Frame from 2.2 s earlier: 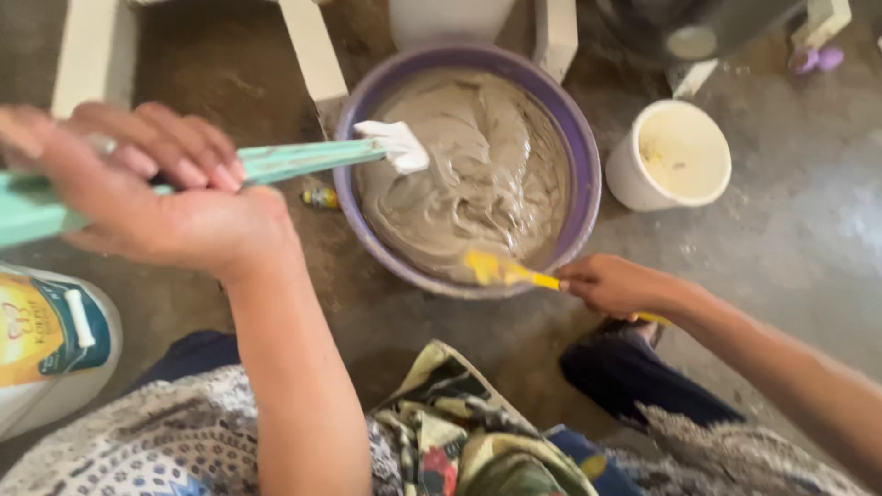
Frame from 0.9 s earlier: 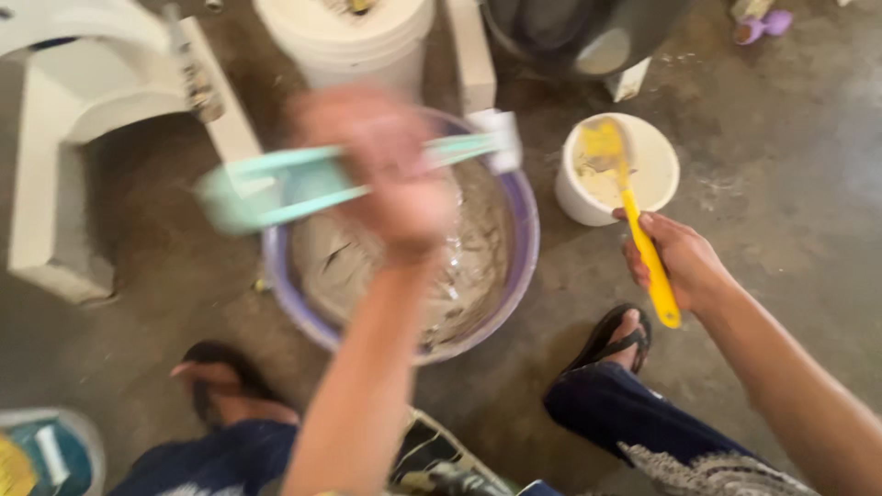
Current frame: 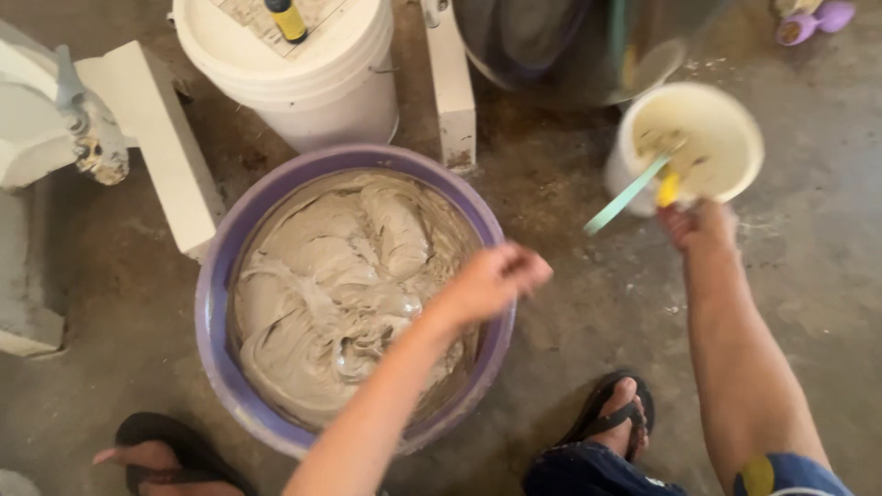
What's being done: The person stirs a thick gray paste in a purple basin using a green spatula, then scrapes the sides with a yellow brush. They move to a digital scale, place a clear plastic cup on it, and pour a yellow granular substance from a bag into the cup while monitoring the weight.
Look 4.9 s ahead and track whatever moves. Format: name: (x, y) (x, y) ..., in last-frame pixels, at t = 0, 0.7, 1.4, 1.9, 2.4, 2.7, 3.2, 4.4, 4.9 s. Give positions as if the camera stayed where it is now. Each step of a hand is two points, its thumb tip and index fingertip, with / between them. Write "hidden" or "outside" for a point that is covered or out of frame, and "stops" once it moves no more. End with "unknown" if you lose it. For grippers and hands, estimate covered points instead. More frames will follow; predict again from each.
purple basin of gray paste: (356, 300) (385, 323) (720, 353) outside hidden hidden hidden hidden hidden
small white tub: (686, 147) (697, 117) (697, 117) (697, 117) (697, 117) (697, 117) (697, 117) hidden hidden
small bottle with yellow cap and colorful label: (213, 336) (213, 336) (213, 336) (213, 336) (213, 336) (213, 336) (213, 336) (264, 319) outside
left hand: (547, 270)/(544, 268) (243, 287)/(249, 297) (513, 337)/(511, 331) outside (517, 339)/(522, 324) (413, 306)/(415, 282) unknown
right hand: (703, 176)/(697, 178) (552, 319)/(541, 313) outside/(853, 358) outside (752, 319)/(714, 307) (621, 270)/(595, 263) (479, 225)/(451, 218) (263, 333)/(252, 301) outside

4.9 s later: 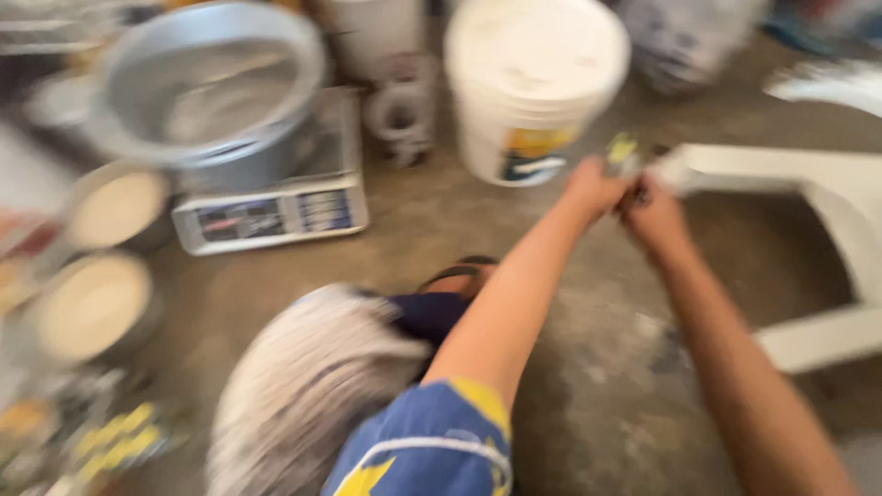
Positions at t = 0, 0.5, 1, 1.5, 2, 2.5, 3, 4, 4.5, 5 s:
small bottle with yellow cap and colorful label: (622, 154) (226, 94) outside outside stops
large gray basin with pink scoop: (207, 90) (207, 90) (207, 90) (207, 90) (207, 90) (207, 90) (207, 90) (207, 90) (207, 90) (247, 88)
left hand: (639, 177)/(615, 174) (237, 120)/(216, 110) outside outside outside (88, 157)/(93, 156) (508, 72)/(506, 65) (672, 161)/(670, 138) outside (175, 93)/(180, 103)
right hand: (614, 189)/(621, 187) (240, 141)/(228, 122) outside (20, 346)/outside (67, 342)/(18, 317) (151, 177)/(129, 120) (517, 130)/(530, 100) (786, 318)/(801, 299) (518, 98)/(521, 75) (325, 95)/(353, 100)

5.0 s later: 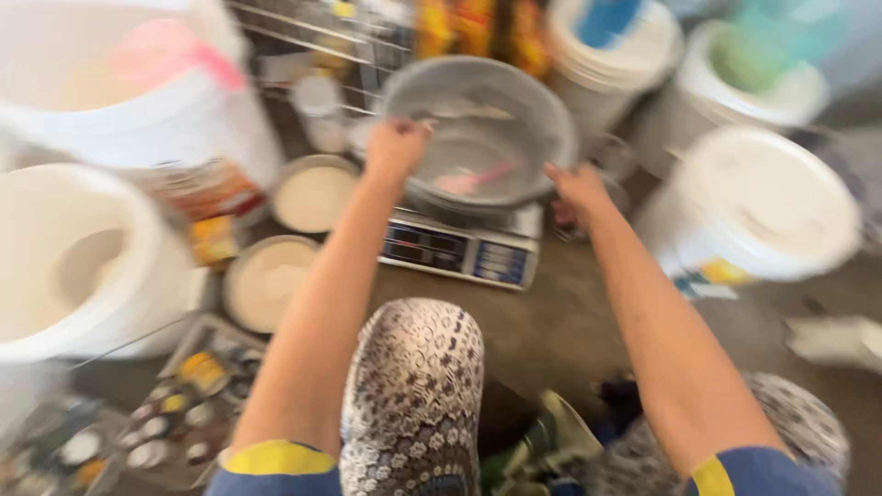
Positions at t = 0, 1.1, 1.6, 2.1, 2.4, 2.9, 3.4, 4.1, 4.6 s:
large gray basin with pink scoop: (477, 135) (501, 136) (515, 129) (220, 66) outside outside outside stops
left hand: (427, 127)/(421, 133) (277, 210)/(276, 209) (389, 180)/(389, 185) (17, 113)/(63, 114) outside outside (106, 148)/(91, 155) (360, 155)/(346, 152) (289, 151)/(283, 154)
right hand: (545, 165)/(558, 172) (564, 174)/(577, 171) (589, 151)/(594, 150) (363, 19)/outside (118, 84)/(107, 53) (243, 96)/(239, 77) (402, 135)/(398, 119) (516, 295)/(523, 277) (535, 264)/(546, 253)

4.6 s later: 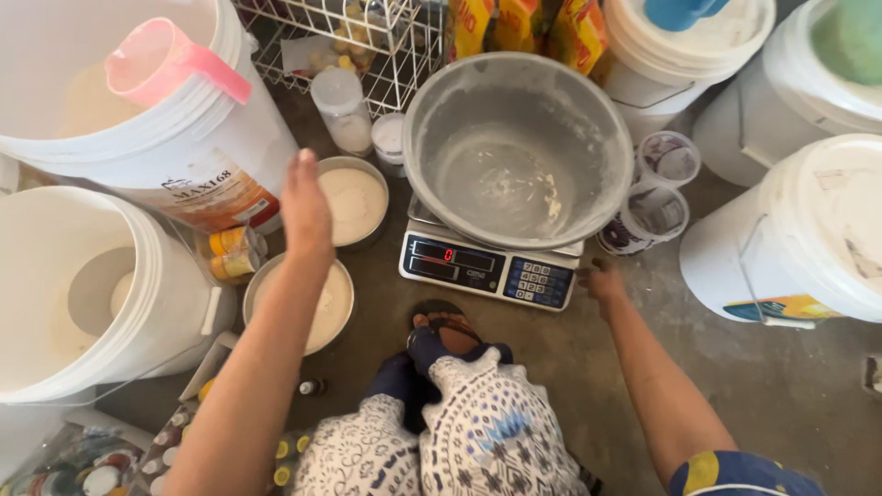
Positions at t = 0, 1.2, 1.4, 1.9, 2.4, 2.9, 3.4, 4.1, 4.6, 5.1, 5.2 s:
empty gray basin: (518, 150) (508, 150) (400, 125) outside outside hidden hidden hidden hidden hidden hidden
clear plastic cup with purple print: (645, 218) (645, 218) (645, 218) (645, 218) (645, 218) (645, 218) (653, 231) (513, 181) stops
left hand: (307, 154)/(301, 154) (280, 162)/(290, 158) (140, 166)/(172, 152) outside outside (288, 74)/(205, 50) (421, 146)/(377, 123) (399, 189)/(369, 185) (398, 214)/(371, 209) (372, 220)/(357, 215) (359, 227)/(346, 221)
right hand: (577, 268)/(590, 253) (587, 184)/(588, 184) (548, 150)/(543, 144) outside outside (439, 53)/(446, 38) (684, 234)/(716, 225) (600, 266)/(603, 256) (562, 328)/(572, 319) (409, 301)/(395, 261) (406, 320)/(389, 284)

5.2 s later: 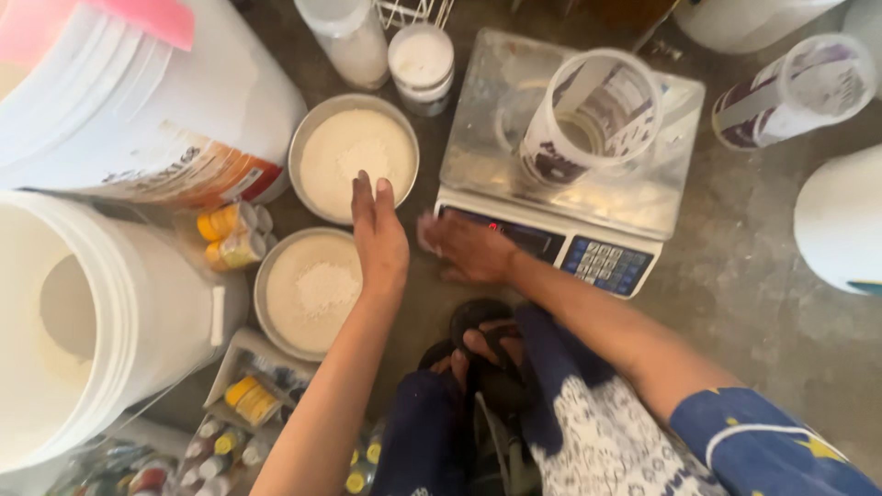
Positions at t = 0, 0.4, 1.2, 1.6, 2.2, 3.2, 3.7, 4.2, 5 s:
yellow Rose Brand oil pouch: outside outside outside outside outside outside outside outside (791, 213)
left hand: (383, 182)/(364, 169) (412, 175)/(391, 162) (443, 153)/(418, 137) (428, 155)/(401, 139) (436, 160)/(405, 144) (448, 156)/(432, 165) (493, 96)/(455, 81) (473, 72)/(442, 49) (711, 233)/(685, 203)
right hand: (442, 277)/(420, 237) (498, 274)/(476, 239) (507, 284)/(487, 250) (598, 285)/(604, 259) (610, 348)/(576, 315) (683, 194)/(682, 195) outside outside outside/(874, 65)

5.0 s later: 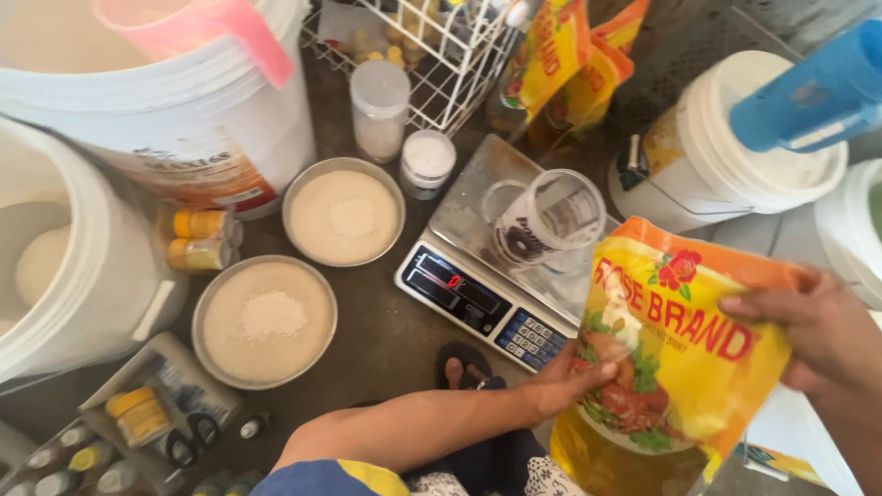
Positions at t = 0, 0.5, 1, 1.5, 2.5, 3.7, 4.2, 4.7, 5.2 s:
yellow Rose Brand oil pouch: (668, 358) (690, 294) (700, 271) (712, 261) (695, 316) (746, 236) (667, 111) (638, 140) (648, 121)
left hand: (614, 368)/(598, 341) (652, 328)/(653, 320) (672, 296)/(683, 289) (684, 281)/(696, 262) (670, 328)/(678, 314) (693, 234)/(653, 173) (550, 105)/(538, 86) (549, 122)/(554, 104) (597, 116)/(583, 104)
right hand: (736, 302)/(726, 281) (687, 168)/(682, 158) (678, 147)/(671, 147) (699, 138)/(687, 143) (724, 202)/(710, 199) (826, 209)/(837, 196) (709, 100)/(717, 104) (665, 139)/(682, 146) outside

